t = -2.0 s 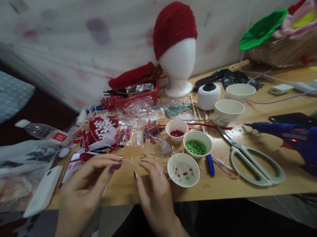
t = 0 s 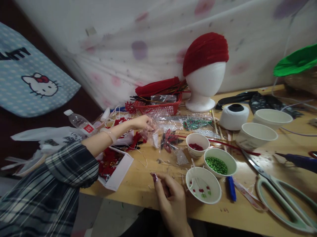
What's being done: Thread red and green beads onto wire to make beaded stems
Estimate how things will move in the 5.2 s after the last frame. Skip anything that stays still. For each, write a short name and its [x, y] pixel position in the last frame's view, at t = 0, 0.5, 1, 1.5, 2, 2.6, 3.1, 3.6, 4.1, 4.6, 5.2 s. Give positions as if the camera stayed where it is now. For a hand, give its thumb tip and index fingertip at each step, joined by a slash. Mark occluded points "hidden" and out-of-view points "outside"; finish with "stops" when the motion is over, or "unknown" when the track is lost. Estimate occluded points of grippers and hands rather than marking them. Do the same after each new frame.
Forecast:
left hand: [154, 132]/[153, 131] [151, 137]/[144, 135] [154, 164]/[152, 169] [155, 169]/[143, 168] [155, 170]/[143, 168] [153, 174]/[140, 169] [151, 172]/[139, 168] [151, 172]/[140, 166] [152, 170]/[141, 163] [150, 169]/[140, 161] [147, 170]/[146, 165]
right hand: [156, 178]/[150, 178] [155, 180]/[150, 180] [154, 181]/[149, 180] [155, 183]/[152, 186] [155, 183]/[152, 186] [155, 182]/[152, 188] [154, 181]/[148, 177] stops

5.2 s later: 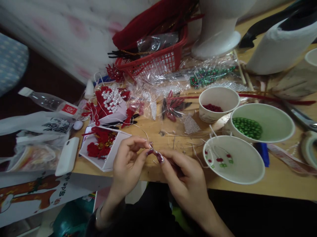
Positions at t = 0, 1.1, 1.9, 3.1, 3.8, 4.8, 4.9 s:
left hand: [148, 148]/[145, 144] [141, 159]/[156, 154] [142, 151]/[153, 147] [154, 148]/[151, 141] [156, 149]/[152, 140] [152, 153]/[146, 143] [150, 156]/[144, 142]
right hand: [161, 159]/[150, 158] [160, 160]/[154, 166] [158, 158]/[154, 151] [162, 158]/[155, 159] [161, 159]/[155, 160] [161, 161]/[152, 160] [161, 160]/[150, 160]

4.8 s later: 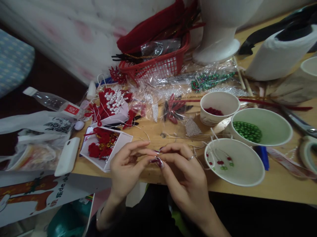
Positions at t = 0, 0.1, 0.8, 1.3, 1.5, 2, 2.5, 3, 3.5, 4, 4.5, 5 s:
thin pale wire: [158, 155] [156, 154] [154, 152] [141, 150] [141, 150] [153, 157] [151, 151] [157, 152] [157, 154] stops
left hand: [154, 155]/[148, 144] [152, 157]/[146, 144] [148, 155]/[151, 147] [123, 148]/[115, 157] [114, 147]/[103, 164] [148, 156]/[141, 160] [148, 141]/[142, 140] [156, 145]/[150, 139] [157, 150]/[150, 139] [153, 150]/[147, 135] [155, 154]/[148, 155] [151, 154]/[145, 168]
right hand: [163, 162]/[154, 161] [164, 162]/[153, 161] [161, 159]/[155, 153] [163, 156]/[158, 153] [166, 155]/[160, 152] [159, 161]/[153, 159] [160, 163]/[154, 163] [163, 160]/[157, 161] [163, 160]/[157, 162] [163, 158]/[156, 158] [163, 159]/[156, 160] [160, 157]/[153, 163]

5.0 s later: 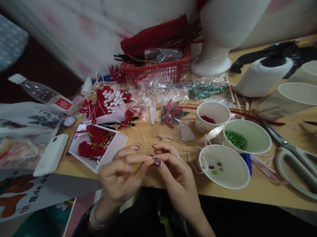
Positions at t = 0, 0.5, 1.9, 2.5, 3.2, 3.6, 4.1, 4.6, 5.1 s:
thin pale wire: [154, 157] [146, 162] [147, 157] [154, 164] [146, 163] [146, 163] [149, 161] [164, 165] [160, 161]
small clear plastic bag of beads: [144, 108] [144, 108] [144, 108] [144, 108] [152, 108] [151, 110] [150, 105] [146, 108] [146, 108]
right hand: [156, 159]/[150, 165] [152, 165]/[149, 167] [155, 170]/[151, 155] [158, 170]/[149, 170] [153, 169]/[142, 171] [153, 168]/[143, 171] [155, 166]/[147, 173] [168, 173]/[160, 173] [162, 170]/[156, 169]

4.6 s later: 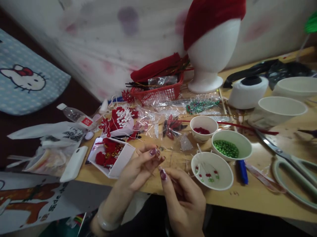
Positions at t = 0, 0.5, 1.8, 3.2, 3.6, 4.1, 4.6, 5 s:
thin pale wire: [160, 168] [158, 165] [158, 165] [155, 165] [156, 166] [153, 162] [155, 163] [156, 163]
left hand: [156, 152]/[153, 149] [155, 161]/[151, 161] [157, 162]/[151, 161] [152, 167]/[151, 165] [151, 169]/[154, 166] [152, 164]/[149, 161] [151, 162]/[151, 161] [150, 164]/[153, 162]
right hand: [163, 174]/[157, 174] [160, 173]/[154, 172] [162, 172]/[155, 171] [158, 171]/[149, 166] [159, 171]/[151, 168] [161, 169]/[152, 166] [157, 169]/[151, 168] [158, 168]/[152, 162]

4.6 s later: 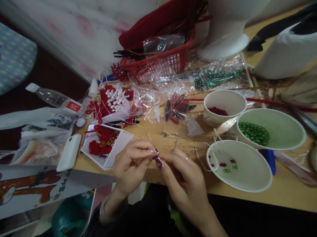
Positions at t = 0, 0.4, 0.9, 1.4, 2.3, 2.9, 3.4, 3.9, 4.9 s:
thin pale wire: [158, 155] [160, 155] [148, 151] [154, 154] [157, 155] stops
left hand: [153, 154]/[153, 154] [152, 156]/[155, 156] [133, 147]/[130, 148] [146, 151]/[146, 151] [151, 151]/[151, 153] [156, 147]/[150, 148] [159, 148]/[153, 149] [161, 152]/[154, 150] [155, 153]/[150, 154]
right hand: [161, 163]/[153, 162] [162, 161]/[154, 155] [164, 158]/[157, 157] [165, 157]/[157, 154] [163, 161]/[159, 168] [162, 162]/[158, 166] [161, 162]/[158, 168] [161, 163]/[156, 165] [165, 160]/[155, 158]

